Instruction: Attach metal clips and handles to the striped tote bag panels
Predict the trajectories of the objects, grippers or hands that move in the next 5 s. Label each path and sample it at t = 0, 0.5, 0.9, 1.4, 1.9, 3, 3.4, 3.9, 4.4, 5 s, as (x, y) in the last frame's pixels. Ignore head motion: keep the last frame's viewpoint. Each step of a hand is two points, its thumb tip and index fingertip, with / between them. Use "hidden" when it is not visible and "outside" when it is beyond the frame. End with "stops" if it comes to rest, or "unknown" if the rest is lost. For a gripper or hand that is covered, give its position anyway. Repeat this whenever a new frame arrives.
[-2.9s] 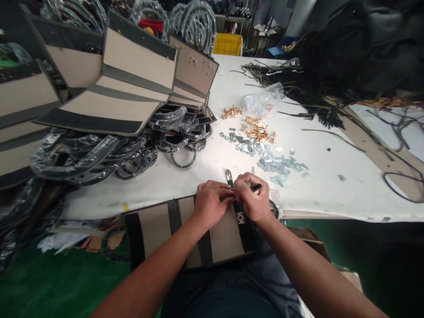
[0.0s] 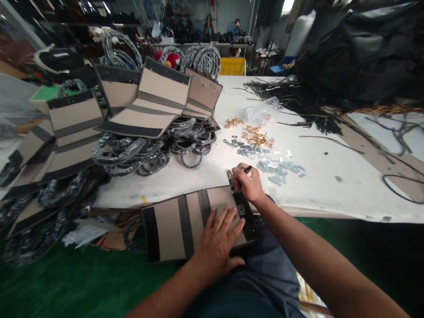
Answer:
striped tote bag panel with handles and gold clasps: (195, 223) (197, 222) (197, 223) (198, 217) (197, 218) (194, 220) (194, 220) (214, 198) (179, 284) (214, 245)
black-handled hand tool: (245, 170) (245, 169) (252, 172) (261, 189) (255, 192) (235, 198) (247, 194) (362, 236) (279, 189) hidden
left hand: (247, 259)/(243, 219) (239, 246)/(246, 216) (239, 246)/(245, 215) (238, 240)/(246, 212) (237, 243)/(244, 213) (233, 246)/(241, 213) (233, 246)/(241, 216) (199, 224)/(206, 203) unknown

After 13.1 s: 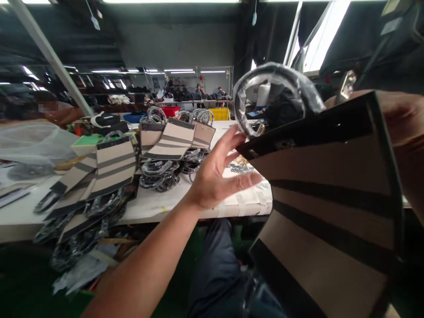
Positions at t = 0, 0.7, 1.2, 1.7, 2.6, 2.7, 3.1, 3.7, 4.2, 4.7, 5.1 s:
striped tote bag panel with handles and gold clasps: hidden (255, 221) (257, 211) (262, 207) (261, 205) (262, 206) (259, 210) (265, 210) (267, 205) (266, 208) (264, 208)
black-handled hand tool: hidden hidden hidden (241, 185) (223, 185) (221, 188) (234, 179) (242, 198) (241, 196) (241, 195) (239, 200)
left hand: (261, 176)/(245, 129) (235, 215)/(238, 216) (230, 208)/(232, 210) (232, 202)/(232, 205) (231, 206)/(229, 207) (230, 207)/(229, 208) (231, 206)/(231, 207) (232, 203)/(232, 207) (225, 206)/(222, 190) (231, 204)/(232, 191) (229, 204)/(232, 190)

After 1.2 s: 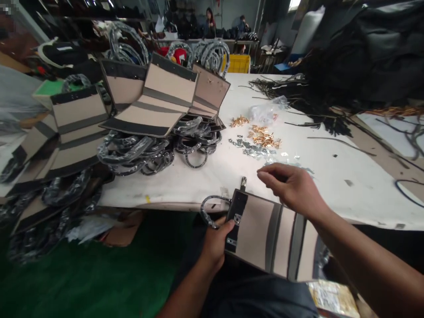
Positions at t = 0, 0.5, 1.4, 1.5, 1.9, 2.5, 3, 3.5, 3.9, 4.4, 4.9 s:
striped tote bag panel with handles and gold clasps: (278, 237) (288, 232) (287, 230) (288, 233) (284, 238) (290, 235) (295, 228) (290, 227) (286, 227) (283, 226) (277, 227)
black-handled hand tool: hidden (264, 203) (231, 195) (227, 197) (254, 194) (255, 205) (253, 198) (253, 198) (249, 204) (247, 201) (282, 185)
left hand: (237, 222)/(239, 220) (240, 212)/(239, 211) (237, 217)/(235, 216) (237, 218)/(234, 218) (237, 217)/(238, 217) (240, 215)/(239, 215) (229, 219)/(228, 196) (237, 210)/(242, 191) (235, 209)/(242, 190) stops
right hand: (259, 175)/(260, 179) (278, 182)/(270, 190) (216, 191)/(228, 204) (210, 194)/(223, 206) (240, 185)/(248, 201) (252, 201)/(248, 195) (251, 195)/(250, 194) (253, 194)/(250, 194) (252, 199)/(248, 200) (249, 199)/(247, 200) (277, 183)/(274, 185)

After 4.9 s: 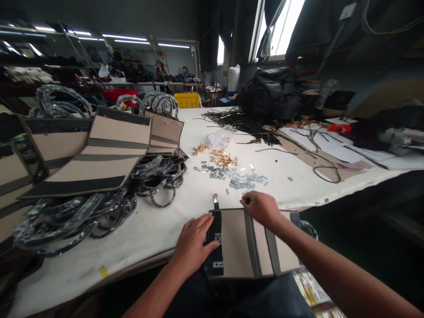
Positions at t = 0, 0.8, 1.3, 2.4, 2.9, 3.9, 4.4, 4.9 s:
black-handled hand tool: (248, 201) (234, 204) (223, 213) (230, 208) (229, 204) (214, 206) (203, 198) (211, 199)
small metal backing plate: hidden (222, 212) (216, 220) (220, 219) (219, 217) hidden hidden hidden
left hand: (213, 242)/(215, 218) (217, 246)/(214, 220) (215, 238)/(213, 219) (222, 214)/(215, 220) (218, 214)/(215, 220) (217, 215)/(212, 219) (217, 210)/(212, 217) unknown
right hand: (243, 200)/(243, 203) (230, 213)/(228, 213) (223, 219)/(219, 221) (222, 211)/(223, 213) (235, 179)/(238, 195) (202, 204)/(212, 216) (186, 195)/(200, 210) (197, 197)/(210, 212)

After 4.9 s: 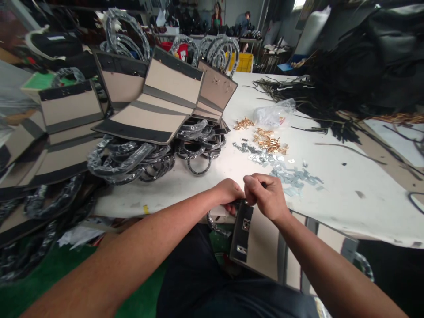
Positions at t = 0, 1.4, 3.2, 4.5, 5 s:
striped tote bag panel with handles and gold clasps: hidden (293, 250) outside hidden hidden
black-handled hand tool: (261, 185) (274, 199) hidden (204, 124) (214, 239)
striped tote bag panel with wrapped handles: (161, 100) (161, 100) (161, 100) (138, 113) (151, 151)
right hand: (245, 176)/(253, 198) (273, 183)/(269, 208) outside (176, 81)/(184, 88) (194, 166)/(198, 182)

